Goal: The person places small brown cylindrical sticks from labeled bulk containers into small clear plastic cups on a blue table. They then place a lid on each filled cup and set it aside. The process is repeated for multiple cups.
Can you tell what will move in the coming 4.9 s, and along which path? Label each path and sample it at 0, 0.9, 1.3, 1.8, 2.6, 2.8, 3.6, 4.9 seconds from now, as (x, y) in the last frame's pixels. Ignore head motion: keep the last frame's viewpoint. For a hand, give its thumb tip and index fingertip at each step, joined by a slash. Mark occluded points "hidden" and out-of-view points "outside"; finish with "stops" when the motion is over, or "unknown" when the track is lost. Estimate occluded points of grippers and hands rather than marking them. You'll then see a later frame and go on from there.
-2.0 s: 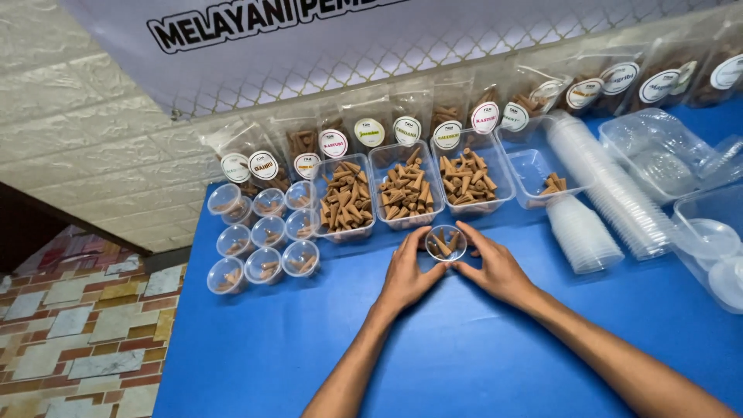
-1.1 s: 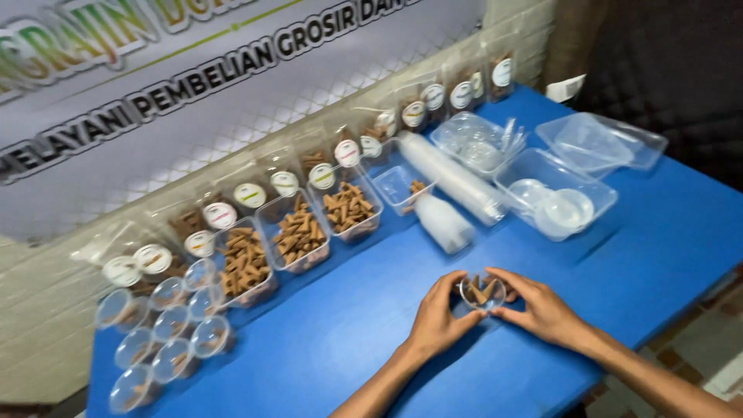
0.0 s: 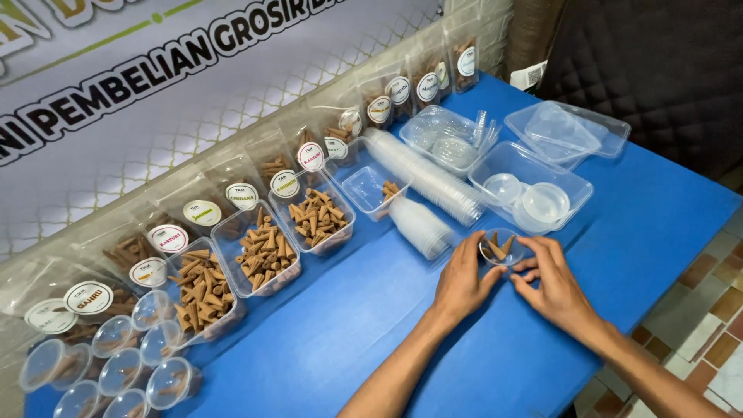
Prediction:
small clear plastic cup with brown cones: (500, 247) (497, 250) (497, 249) (499, 250) (499, 252) (498, 252) (328, 298) (284, 310)
round clear plastic lid: (502, 189) (502, 189) (502, 189) (500, 189) (503, 181) (502, 181) (364, 269) (305, 329)
left hand: (506, 269)/(484, 230) (501, 270)/(481, 231) (502, 271)/(482, 232) (503, 272)/(483, 233) (503, 273)/(482, 234) (503, 274)/(483, 235) (339, 315)/(307, 292) (279, 344)/(284, 345)
right hand: (517, 278)/(518, 239) (507, 207)/(503, 185) (511, 200)/(504, 174) (507, 201)/(499, 172) (498, 175)/(503, 172) (499, 176)/(506, 176) (368, 258)/(379, 274) (314, 311)/(311, 315)

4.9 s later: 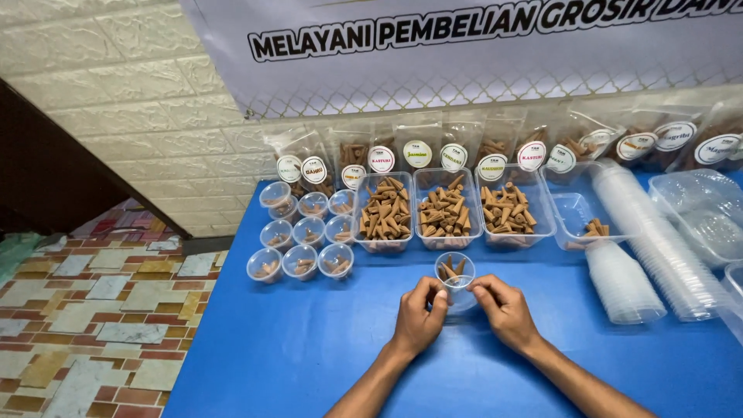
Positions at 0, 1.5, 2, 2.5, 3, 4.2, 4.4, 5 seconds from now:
round clear plastic lid: (457, 297) (457, 307) (459, 294) (457, 303) (457, 293) (457, 306) (465, 319) (466, 299)
left hand: (442, 293)/(443, 298) (443, 284)/(440, 307) (446, 285)/(445, 303) (443, 282)/(439, 305) (442, 281)/(447, 298) (442, 284)/(443, 306) (455, 294)/(448, 315) (453, 289)/(447, 312)
right hand: (476, 289)/(468, 290) (472, 288)/(470, 310) (477, 280)/(469, 295) (473, 288)/(468, 309) (475, 286)/(466, 300) (468, 293)/(468, 308) (471, 290)/(470, 313) (479, 278)/(474, 297)

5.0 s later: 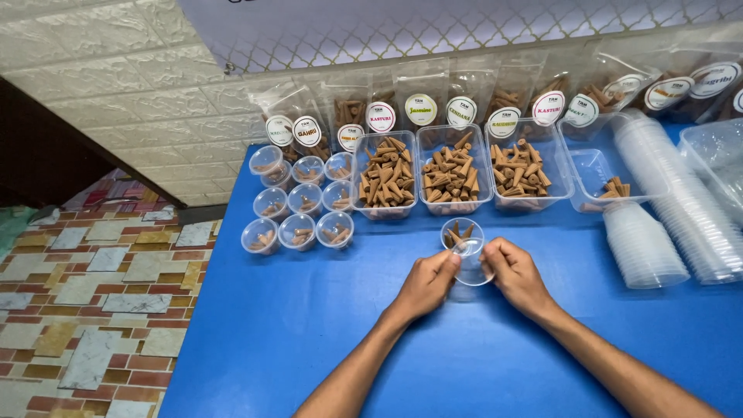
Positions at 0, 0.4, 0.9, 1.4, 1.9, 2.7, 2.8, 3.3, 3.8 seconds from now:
small clear plastic cup with brown cones: (462, 237) (462, 237) (461, 236) (461, 237) (462, 241) (466, 250) stops
round clear plastic lid: (472, 266) (476, 279) (514, 231) (511, 228) (510, 225) (492, 229) (489, 231) (468, 243) (469, 245)
left hand: (458, 257)/(453, 281) (461, 263)/(450, 287) (463, 260)/(440, 231) (477, 266)/(441, 212) (470, 264)/(450, 216) (471, 274)/(457, 219) (470, 273)/(456, 220) (471, 267)/(456, 226) (470, 269)/(455, 235)
right hand: (486, 244)/(481, 264) (484, 249)/(477, 270) (530, 224)/(523, 229) (519, 224)/(523, 221) (517, 226)/(522, 218) (497, 233)/(487, 225) (493, 233)/(482, 223) (472, 256)/(460, 238) (470, 261)/(460, 240)

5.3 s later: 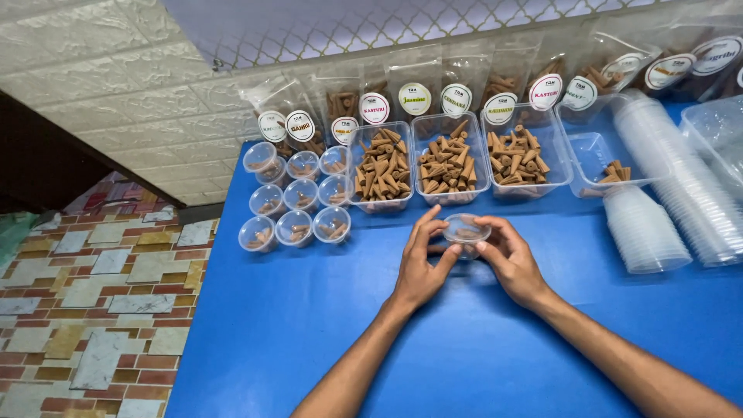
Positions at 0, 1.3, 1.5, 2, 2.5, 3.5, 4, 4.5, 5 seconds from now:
small clear plastic cup with brown cones: (466, 236) (466, 241) (466, 241) (467, 238) (458, 237) (458, 238) (450, 243) (455, 248) (455, 250)
round clear plastic lid: (466, 228) (466, 233) (466, 234) (467, 232) (458, 235) (458, 236) (450, 241) (455, 248) (455, 250)
left hand: (457, 246)/(446, 227) (464, 250)/(459, 232) (463, 248)/(460, 233) (460, 248)/(456, 222) (453, 251)/(446, 215) (453, 246)/(447, 209) (435, 233)/(442, 212) (438, 235)/(450, 216) (438, 233)/(451, 223)
right hand: (476, 241)/(473, 216) (475, 243)/(476, 220) (476, 244)/(477, 225) (465, 259)/(479, 236) (466, 261)/(476, 210) (475, 243)/(470, 217) (465, 257)/(463, 220) (473, 241)/(465, 229) (470, 244)/(458, 230)

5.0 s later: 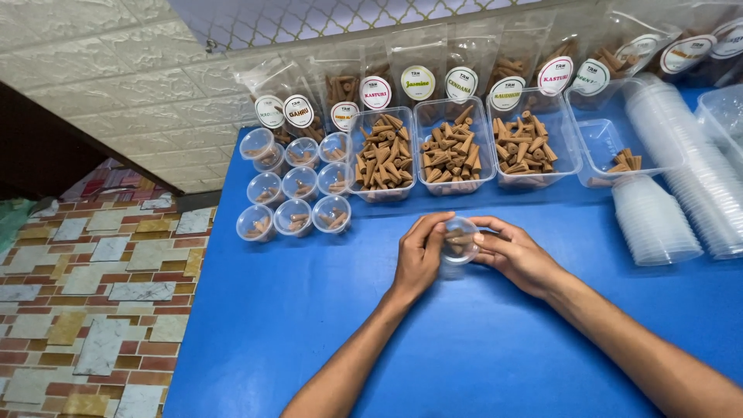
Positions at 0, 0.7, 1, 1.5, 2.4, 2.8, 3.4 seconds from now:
small clear plastic cup with brown cones: (457, 240) (465, 249) (461, 246) (458, 250) (330, 187) (288, 144) (285, 150)
round clear plastic lid: (457, 240) (465, 251) (461, 246) (458, 246) (328, 182) (286, 139) (282, 144)
left hand: (441, 223)/(454, 213) (455, 230)/(463, 223) (450, 226)/(452, 219) (445, 229)/(444, 223) (340, 205)/(321, 168) (295, 155)/(282, 123) (294, 145)/(274, 115)
right hand: (474, 235)/(461, 220) (477, 232)/(461, 224) (478, 243)/(462, 221) (458, 276)/(460, 217) (349, 200)/(340, 173) (299, 156)/(298, 137) (314, 152)/(311, 131)

